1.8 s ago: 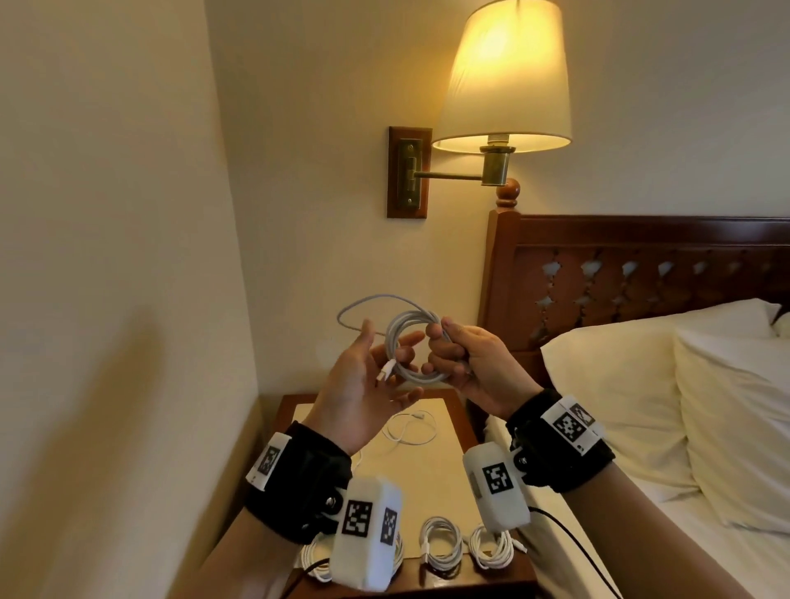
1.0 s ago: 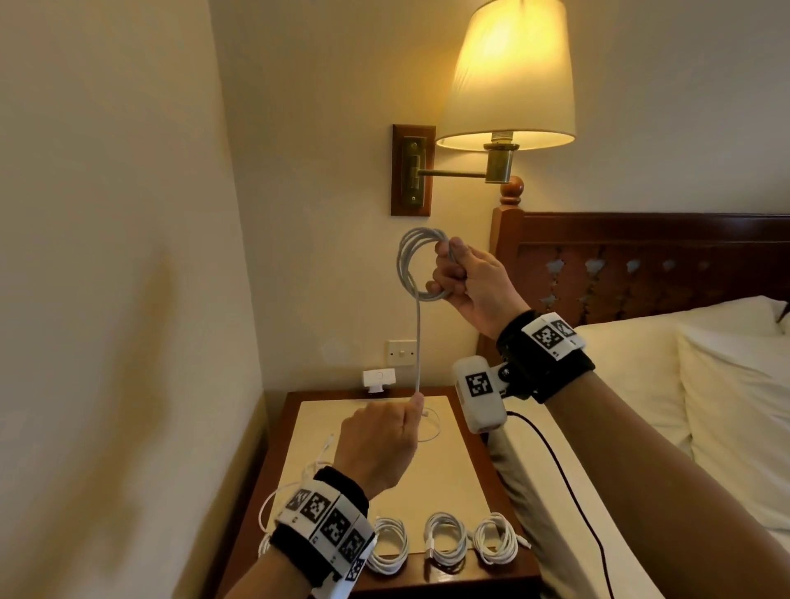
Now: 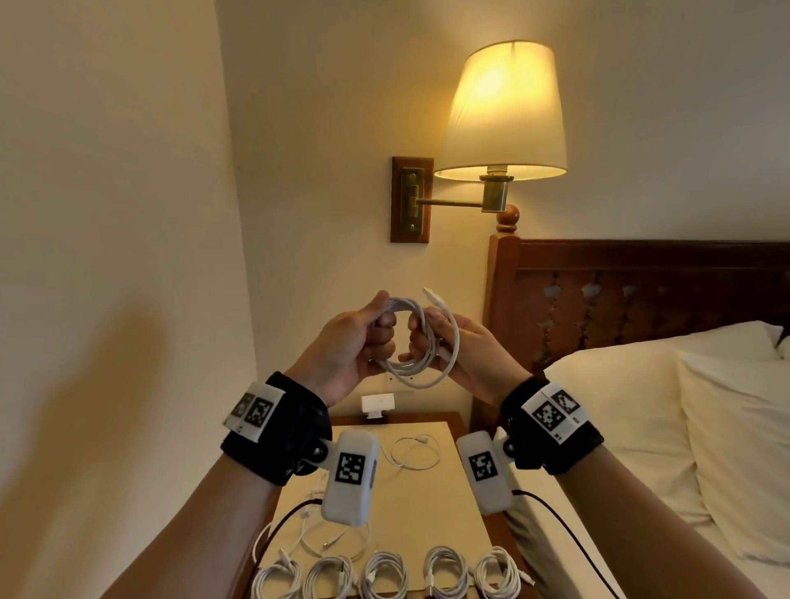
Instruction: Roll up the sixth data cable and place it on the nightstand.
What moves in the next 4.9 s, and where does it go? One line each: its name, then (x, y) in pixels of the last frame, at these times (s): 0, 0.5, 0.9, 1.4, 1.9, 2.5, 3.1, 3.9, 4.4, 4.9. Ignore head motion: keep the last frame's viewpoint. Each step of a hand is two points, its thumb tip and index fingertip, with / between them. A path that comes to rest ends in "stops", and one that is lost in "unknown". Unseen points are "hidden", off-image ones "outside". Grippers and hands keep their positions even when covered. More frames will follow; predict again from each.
white data cable: (411, 337) (391, 326) (409, 327) (403, 327) (414, 351) (421, 340) (421, 367) (433, 405) (415, 462) (415, 487)
left hand: (384, 293)/(388, 323) (358, 283)/(370, 319) (376, 288)/(387, 323) (362, 293)/(371, 324) (386, 309)/(390, 343) (404, 333)/(385, 296) (385, 336)/(382, 336) (417, 396)/(411, 392) (397, 456)/(398, 465) unknown
right hand: (427, 309)/(408, 328) (442, 351)/(422, 340) (450, 324)/(446, 318) (440, 334)/(429, 332) (430, 331)/(409, 329) (432, 320)/(420, 308) (434, 345)/(421, 331) (441, 378)/(426, 368) (445, 447)/(439, 432) unknown

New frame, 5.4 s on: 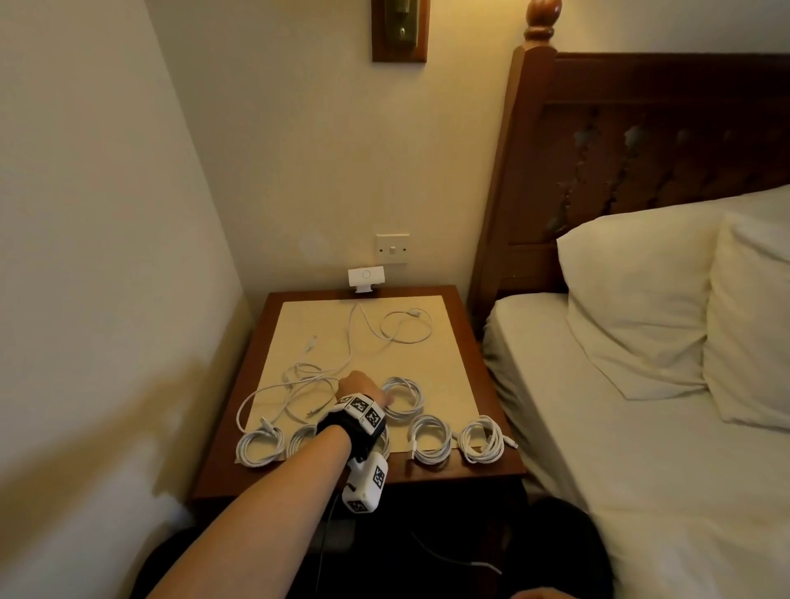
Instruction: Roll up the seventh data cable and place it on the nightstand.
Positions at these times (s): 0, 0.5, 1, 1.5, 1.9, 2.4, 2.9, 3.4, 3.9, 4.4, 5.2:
white data cable: (391, 380) (389, 401) stops
white data cable: (360, 331) (360, 331) hidden hidden hidden (330, 187) (379, 92) (381, 160) (360, 131) (342, 141) (366, 77)

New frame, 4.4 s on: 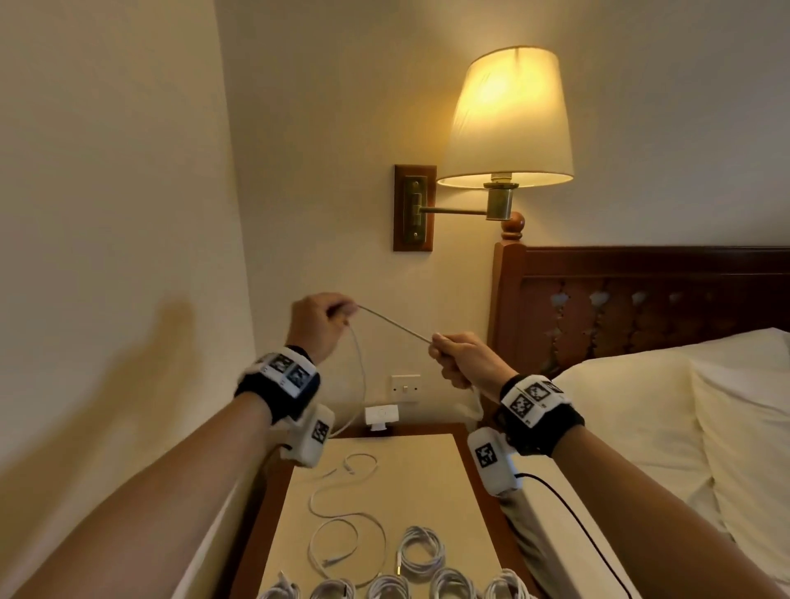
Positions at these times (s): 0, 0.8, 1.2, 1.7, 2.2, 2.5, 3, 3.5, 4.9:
white data cable: (383, 321) (405, 291) (419, 267) (423, 262) (452, 240) (462, 256) (447, 307) (424, 335) (448, 337)
left hand: (354, 307)/(354, 305) (370, 340)/(365, 360) (443, 279)/(428, 296) (428, 209)/(425, 237) (391, 249)/(394, 276) (410, 321)/(403, 348) (462, 289)/(440, 271) (426, 293)/(428, 314) (442, 322)/(426, 333)
right hand: (434, 333)/(437, 357) (472, 262)/(452, 268) (432, 235)/(413, 260) (443, 215)/(429, 237) (492, 207)/(493, 211) (489, 217)/(474, 227) (439, 255)/(416, 279) (424, 280)/(419, 313) (431, 291)/(418, 320)

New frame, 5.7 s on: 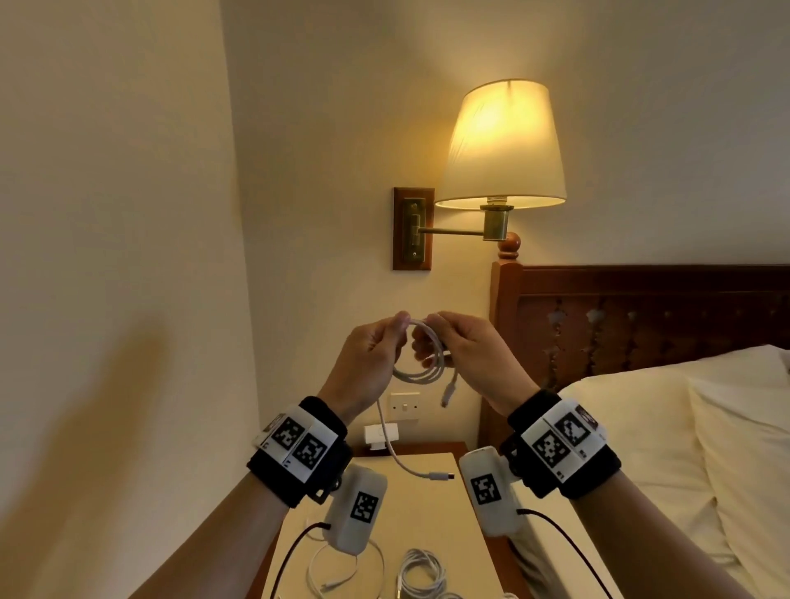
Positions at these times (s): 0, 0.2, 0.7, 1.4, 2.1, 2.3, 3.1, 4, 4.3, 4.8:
white data cable: (418, 356) (406, 353) (401, 355) (387, 351) (412, 362) (448, 342) (432, 377) (418, 380) (423, 377) (436, 389)
left hand: (405, 312)/(410, 350) (391, 310)/(393, 349) (385, 314)/(392, 354) (363, 302)/(371, 340) (392, 332)/(407, 362) (369, 360)/(380, 373) (422, 363)/(413, 362) (398, 348)/(416, 363) (410, 364)/(427, 347) (427, 371)/(418, 396)
right hand: (431, 320)/(415, 337) (434, 347)/(430, 354) (412, 353)/(420, 355) (415, 380)/(416, 343) (443, 337)/(423, 349) (481, 314)/(462, 323) (435, 354)/(424, 376) (428, 341)/(419, 368) (436, 337)/(424, 365) (415, 342)/(428, 379)

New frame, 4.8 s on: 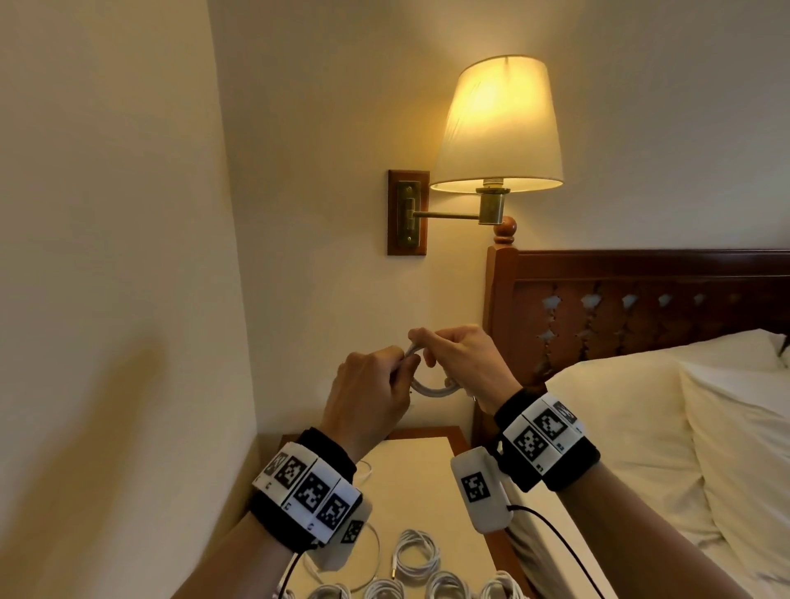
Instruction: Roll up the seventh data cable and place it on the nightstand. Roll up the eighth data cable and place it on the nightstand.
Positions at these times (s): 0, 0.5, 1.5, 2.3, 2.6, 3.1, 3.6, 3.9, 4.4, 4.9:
white data cable: (430, 373) (429, 373) (421, 365) (404, 407) (407, 414) (421, 462) (437, 496) (447, 515) (462, 545) (462, 545)
left hand: (421, 355)/(412, 380) (425, 356)/(415, 376) (398, 366)/(404, 379) (388, 368)/(393, 397) (389, 374)/(393, 406) (404, 451)/(402, 449) unknown
right hand: (409, 326)/(422, 363) (401, 337)/(414, 354) (430, 315)/(415, 342) (435, 421)/(419, 396) (432, 429)/(419, 410) (431, 451)/(422, 442) unknown

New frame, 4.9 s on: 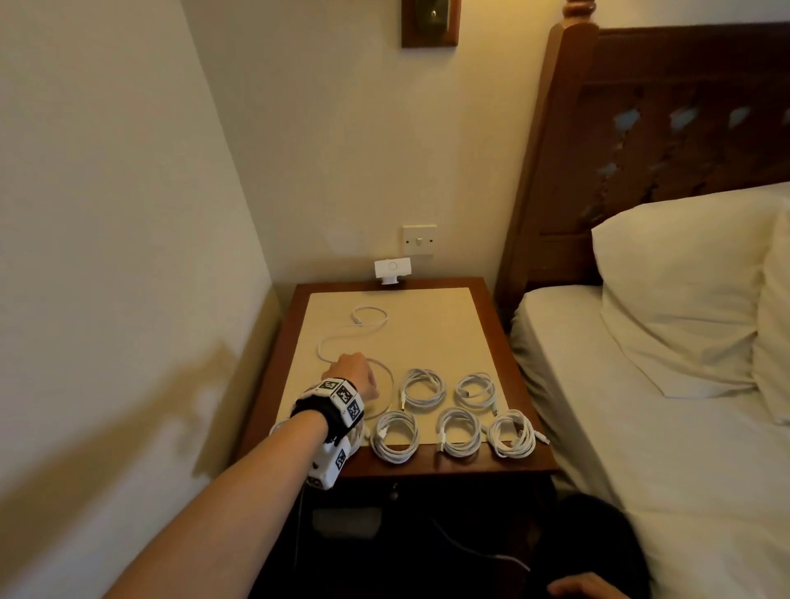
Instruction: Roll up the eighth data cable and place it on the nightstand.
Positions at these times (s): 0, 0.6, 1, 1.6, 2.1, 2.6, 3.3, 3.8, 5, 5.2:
white data cable: (349, 350) hidden hidden (302, 96) outside outside (475, 39) (445, 51) (403, 218) (421, 198)

